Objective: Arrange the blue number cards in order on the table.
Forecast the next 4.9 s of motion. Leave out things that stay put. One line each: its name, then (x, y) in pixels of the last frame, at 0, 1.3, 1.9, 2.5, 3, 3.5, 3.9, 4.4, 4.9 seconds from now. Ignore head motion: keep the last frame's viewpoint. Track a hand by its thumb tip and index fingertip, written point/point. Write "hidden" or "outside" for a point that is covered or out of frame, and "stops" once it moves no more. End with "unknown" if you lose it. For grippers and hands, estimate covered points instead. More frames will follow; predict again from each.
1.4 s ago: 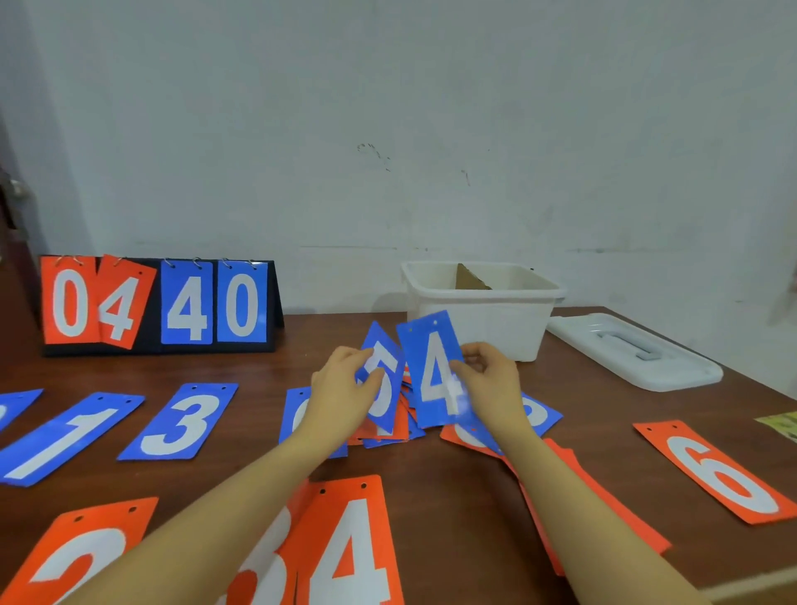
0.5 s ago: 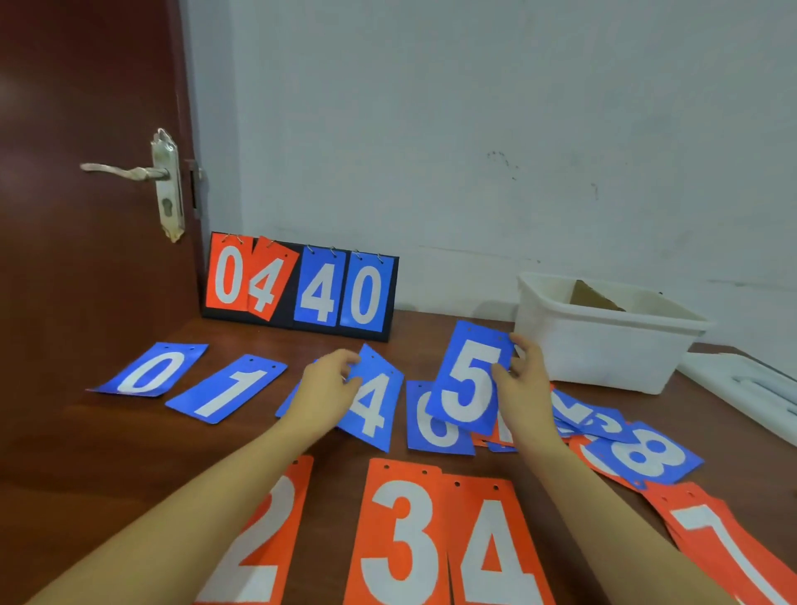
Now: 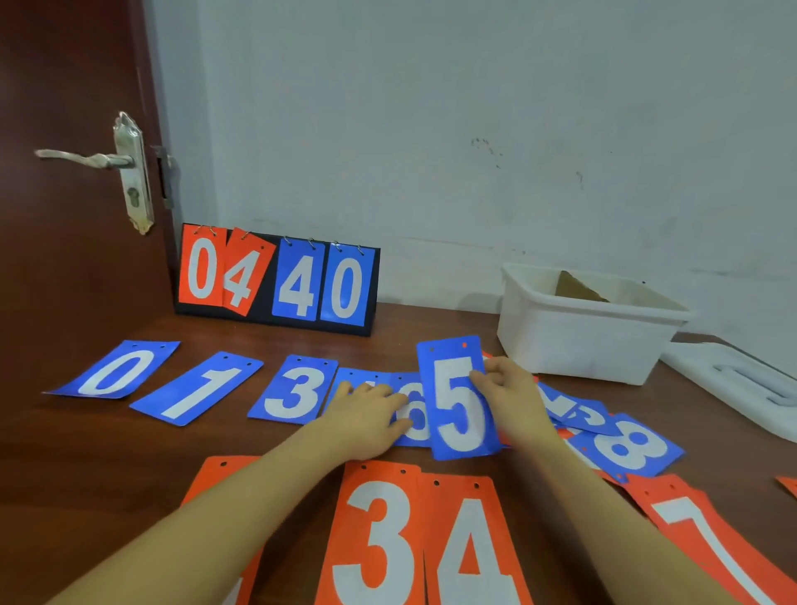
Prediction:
blue 5 card: (457, 397) (412, 417) (419, 403) (432, 402) stops
red 0 card: hidden (500, 374) (500, 374) (499, 385) (499, 397) (481, 371) (479, 408) (489, 418) (504, 392)
red 1 card: hidden (563, 429) (563, 429) (563, 429) (563, 429) (563, 429) (545, 457) (567, 428) (588, 402)
left hand: (410, 415)/(407, 390) (396, 416)/(395, 382) (376, 416)/(385, 390) (487, 376)/(486, 356) (488, 406)/(495, 369) (474, 350)/(483, 320) (483, 383)/(478, 352) (497, 437)/(483, 389) (506, 408)/(496, 348)
right hand: (472, 368)/(472, 370) (425, 398)/(426, 374) (423, 398)/(423, 380) (506, 395)/(507, 397) (508, 397)/(521, 375) (539, 365)/(539, 375) (545, 443)/(533, 438) (539, 428)/(580, 430) (575, 409)/(591, 387)

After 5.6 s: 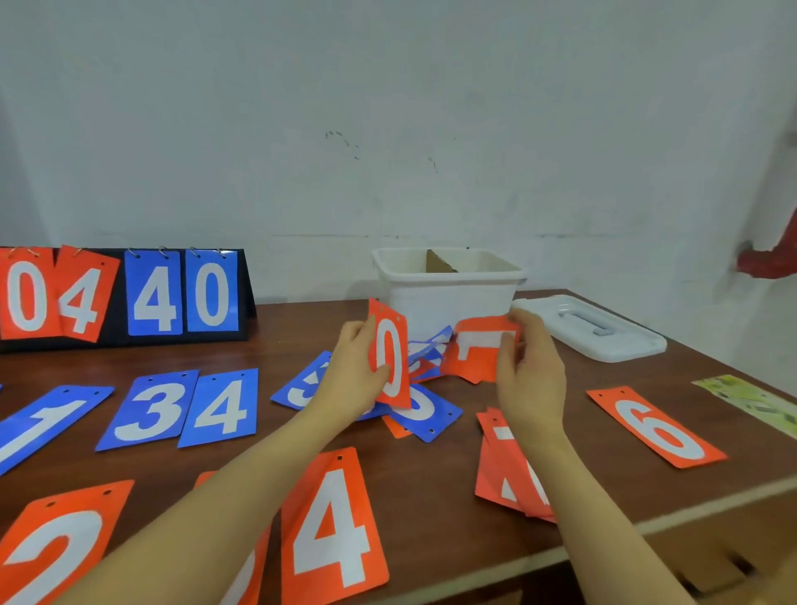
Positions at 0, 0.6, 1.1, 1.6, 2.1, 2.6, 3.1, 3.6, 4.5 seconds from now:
red 0 card: (390, 355) (244, 356) outside outside outside outside hidden hidden hidden
red 1 card: (479, 348) (298, 362) outside outside outside stops
left hand: (386, 359)/(380, 308) (244, 387)/(201, 326) outside outside outside/(31, 434) (365, 386)/(362, 368) (346, 379)/(337, 372) (366, 392)/(367, 377) (342, 345)/(323, 310)
right hand: (510, 333)/(505, 308) (316, 403)/(320, 365) outside outside (124, 444)/(140, 446) (389, 396)/(393, 377) (370, 396)/(371, 385) (377, 393)/(393, 390) (406, 380)/(410, 367)

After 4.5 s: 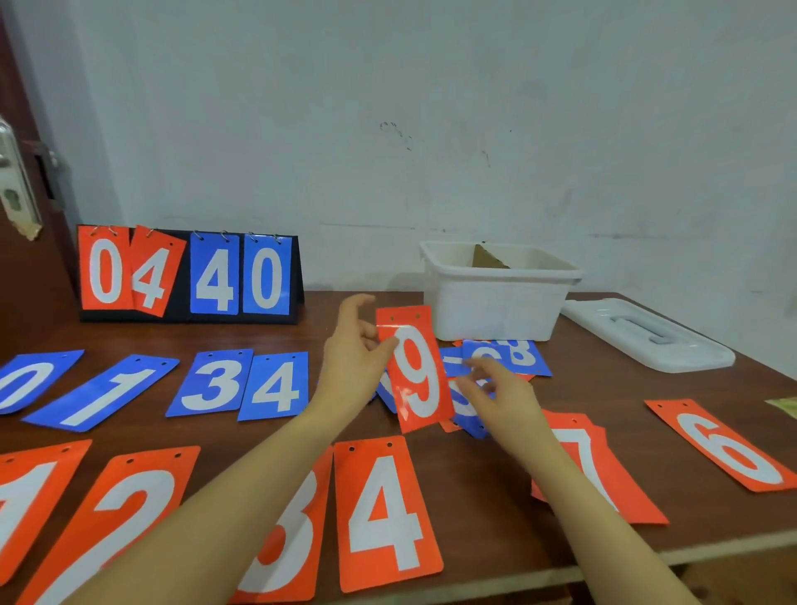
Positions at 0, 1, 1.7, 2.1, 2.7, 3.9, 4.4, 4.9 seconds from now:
red 9 card: (413, 368) (456, 425) (461, 390) (470, 373) (441, 444) (657, 431) (721, 446) (778, 397)
red 8 card: hidden hidden (408, 390) (393, 394) (384, 399) (627, 354) (637, 367) (683, 384)
left hand: (397, 334)/(380, 298) (431, 375)/(429, 369) (411, 395)/(399, 357) (407, 392)/(384, 365) (399, 400)/(367, 376) (618, 375)/(615, 338) (619, 355)/(609, 321) (680, 376)/(668, 355)
right hand: (458, 374)/(461, 361) (460, 424)/(479, 391) (472, 385)/(480, 348) (504, 339)/(503, 313) (447, 396)/(452, 381) (670, 417)/(708, 373) (746, 436)/(743, 401) outside

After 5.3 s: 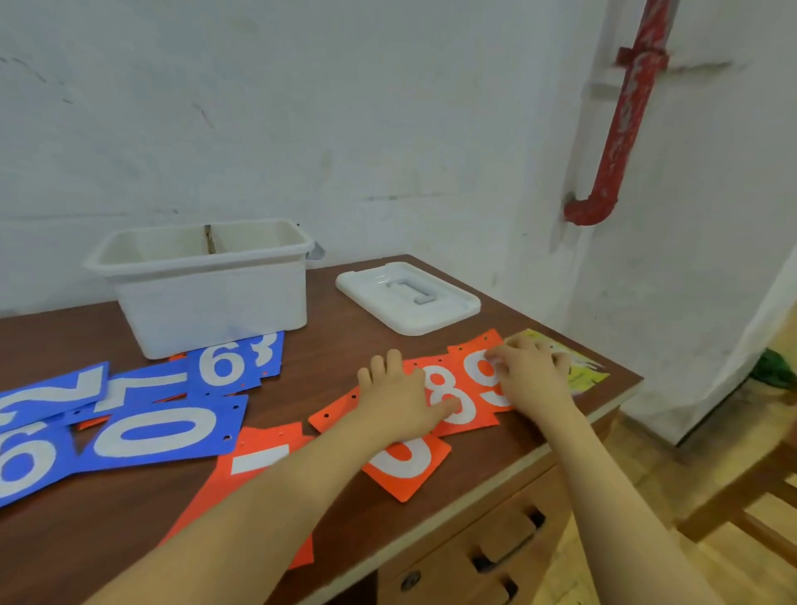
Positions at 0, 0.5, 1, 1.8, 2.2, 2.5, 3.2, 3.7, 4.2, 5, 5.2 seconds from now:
blue 6 card: (27, 464) (27, 464) (27, 464) (27, 464) (27, 464) (27, 464) (36, 459) outside outside stops
blue 7 card: (139, 388) (139, 388) (139, 388) (139, 388) (139, 388) (139, 388) (105, 398) (30, 400) (50, 426) stops
red 6 card: (398, 457) (376, 438) (339, 449) (242, 533) (222, 556) (191, 532) stops
stack of red 7 cards: (255, 480) (259, 536) (259, 509) (363, 471) (336, 449) (373, 459) stops
red 5 card: hidden hidden hidden hidden hidden hidden (179, 358) (187, 379) (178, 386) (208, 333) (192, 294)
red 9 card: hidden hidden hidden hidden hidden hidden hidden (128, 393) (147, 396) (158, 373) (136, 299)
left hand: (455, 396)/(421, 374) (348, 430)/(338, 397) (268, 526)/(270, 461) (243, 500)/(232, 416) (215, 543)/(240, 475) (126, 437)/(144, 400) (83, 399)/(80, 397) (112, 406)/(105, 405) (149, 388)/(166, 352) (164, 330)/(170, 316) (122, 286)/(97, 262)
right hand: (501, 356)/(486, 351) (366, 450)/(377, 417) (309, 472)/(371, 418) (255, 482)/(254, 437) (279, 468)/(298, 432) (189, 396)/(198, 391) (142, 395)/(143, 381) (170, 389)/(204, 364) (185, 376)/(190, 354) (232, 298)/(234, 285) (234, 272)/(234, 248)

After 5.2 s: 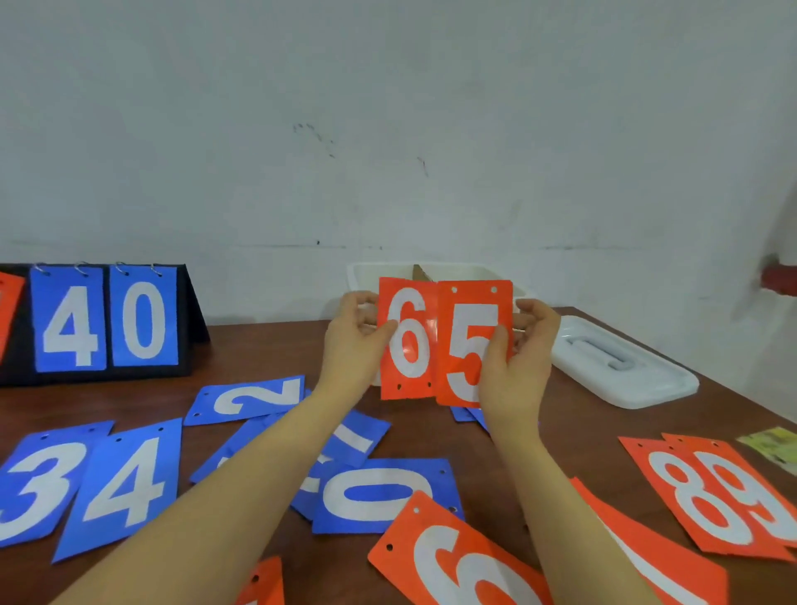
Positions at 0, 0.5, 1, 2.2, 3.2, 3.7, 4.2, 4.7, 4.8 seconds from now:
red 9 card: (745, 490) (745, 490) (745, 490) (745, 490) (745, 490) (745, 490) (717, 464) (775, 527) (785, 537)
red 5 card: (473, 343) (392, 421) (344, 533) (346, 563) outside (353, 596) stops
red 9 card: (408, 337) (305, 409) (154, 526) (262, 559) outside outside (681, 510) outside outside
left hand: (394, 322)/(382, 299) (300, 384)/(291, 322) (157, 482)/(52, 412) (232, 456)/(234, 460) outside/(380, 567) (562, 517)/(562, 452) (608, 446)/(598, 408) (760, 442)/(734, 398) (749, 461)/(711, 416)
right hand: (506, 325)/(513, 303) (425, 383)/(431, 351) (374, 474)/(358, 464) (364, 482)/(364, 478) (607, 508)/(588, 480) (654, 509)/(620, 483) (775, 491)/(740, 488) (793, 473)/(795, 444) outside/(795, 444)

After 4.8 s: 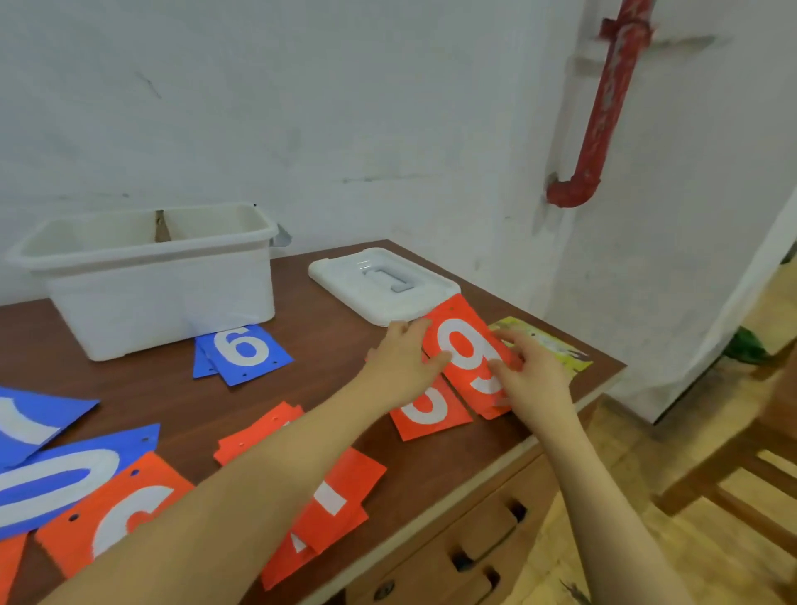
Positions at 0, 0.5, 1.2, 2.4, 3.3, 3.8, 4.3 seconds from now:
blue 7 card: (31, 422) (31, 422) (31, 422) (31, 422) (31, 422) (31, 422) (14, 393)
blue 0 card: (56, 483) (56, 483) (11, 498) (94, 450) (94, 450) (94, 450) (89, 463)
red 9 card: (468, 352) (457, 358) (428, 396) hidden hidden hidden hidden
left hand: (449, 351)/(433, 319) (385, 364)/(376, 335) outside outside outside outside outside
right hand: (489, 356)/(486, 328) (456, 362)/(453, 351) outside outside outside outside outside/(62, 384)

